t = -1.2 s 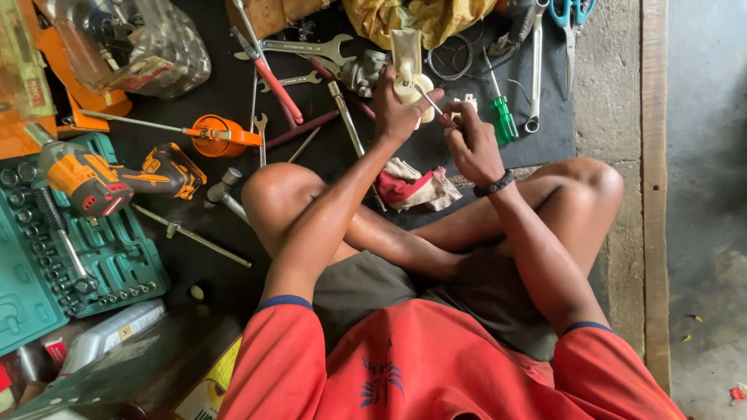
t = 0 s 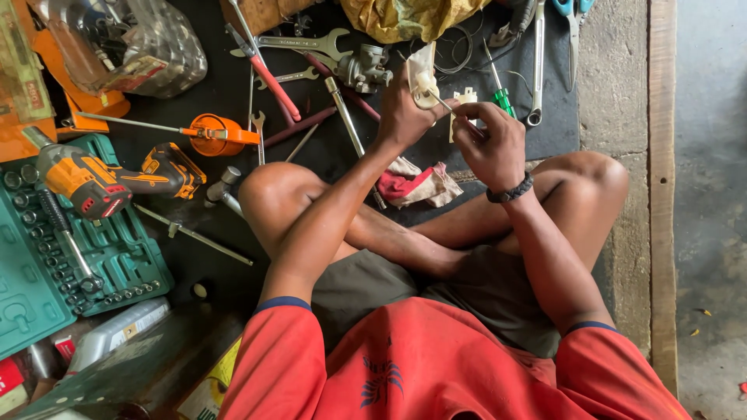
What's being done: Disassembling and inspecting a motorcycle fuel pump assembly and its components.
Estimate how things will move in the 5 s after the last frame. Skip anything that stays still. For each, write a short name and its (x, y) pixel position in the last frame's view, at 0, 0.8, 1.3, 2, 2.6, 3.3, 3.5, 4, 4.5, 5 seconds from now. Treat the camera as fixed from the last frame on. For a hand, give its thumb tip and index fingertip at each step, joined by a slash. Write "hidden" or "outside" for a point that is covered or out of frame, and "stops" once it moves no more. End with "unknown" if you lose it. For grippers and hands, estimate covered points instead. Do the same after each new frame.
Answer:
white plastic fuel pump body: (425, 93) (432, 95) (432, 96) (431, 108) (415, 113) (422, 106) stops
white fuel strainer filter: (421, 62) (423, 64) (424, 65) (425, 75) (398, 95) (406, 86) stops
small red-handled screwdriver: (458, 115) (460, 116) (461, 120) (457, 117) (442, 127) (452, 117) (453, 115) (452, 119) (451, 115) (453, 110)
left hand: (458, 100)/(426, 72) (446, 106)/(434, 73) (442, 104)/(433, 71) (431, 82)/(442, 79) (405, 100)/(417, 96) (423, 110)/(419, 84) (424, 108)/(422, 79) stops
right hand: (460, 121)/(459, 111) (460, 119)/(454, 102) (456, 120)/(448, 98) (460, 125)/(451, 99) (441, 138)/(430, 113) (449, 126)/(438, 103) (453, 122)/(443, 102) (457, 126)/(445, 108) (454, 123)/(443, 105) (453, 113)/(442, 100)

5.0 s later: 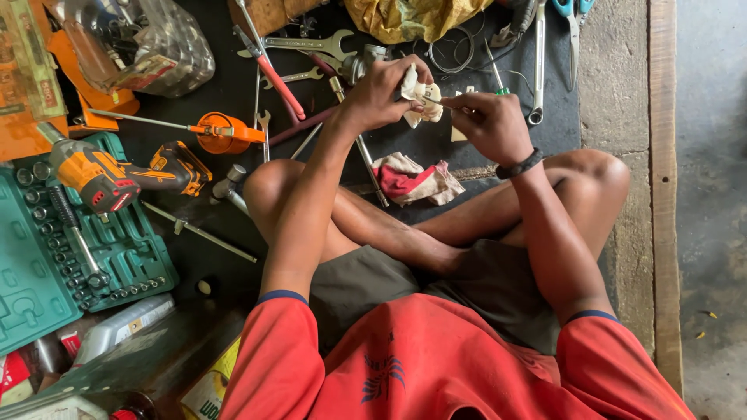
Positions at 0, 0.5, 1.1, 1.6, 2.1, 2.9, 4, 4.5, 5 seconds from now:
white plastic fuel pump body: (426, 104) (427, 100) (427, 104) (428, 103) (431, 106) (431, 107) (416, 90) (440, 99) (445, 102)
white fuel strainer filter: (410, 82) (413, 83) (412, 85) (413, 86) (413, 90) (415, 94) (385, 63) (362, 40) (375, 56)
small red-handled screwdriver: (455, 108) (450, 108) (457, 111) (457, 112) (460, 111) (458, 115) (429, 128) (408, 127) (408, 127)
left hand: (425, 103)/(425, 78) (431, 108)/(428, 80) (427, 108)/(426, 80) (433, 111)/(428, 82) (428, 114)/(428, 86) (431, 113)/(429, 88) (411, 94)/(400, 61) (398, 62)/(379, 14) (385, 104)/(406, 47)
right hand: (455, 112)/(444, 99) (454, 113)/(443, 107) (459, 116)/(451, 102) (457, 116)/(448, 103) (453, 115)/(453, 110) (453, 118)/(449, 110) (424, 129)/(440, 91) (420, 114)/(436, 77) (424, 116)/(441, 80)

